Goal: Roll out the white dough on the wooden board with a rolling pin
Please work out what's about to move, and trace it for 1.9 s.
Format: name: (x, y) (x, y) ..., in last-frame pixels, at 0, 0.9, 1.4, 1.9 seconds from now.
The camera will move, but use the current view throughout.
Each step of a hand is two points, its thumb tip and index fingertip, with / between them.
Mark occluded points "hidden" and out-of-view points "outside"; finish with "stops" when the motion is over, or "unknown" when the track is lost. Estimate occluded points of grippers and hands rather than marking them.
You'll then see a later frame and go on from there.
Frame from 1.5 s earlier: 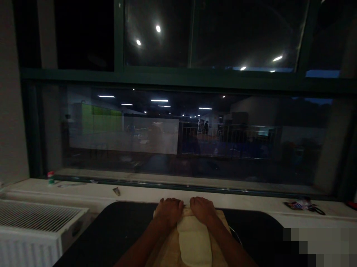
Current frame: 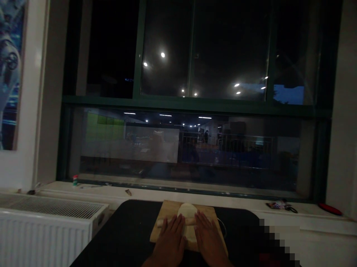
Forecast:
wooden rolling pin: (186, 221) (185, 211) (184, 207) (184, 207)
right hand: (196, 227)/(193, 216) (190, 204)/(189, 201) (186, 195)/(188, 202) (187, 196)/(189, 204)

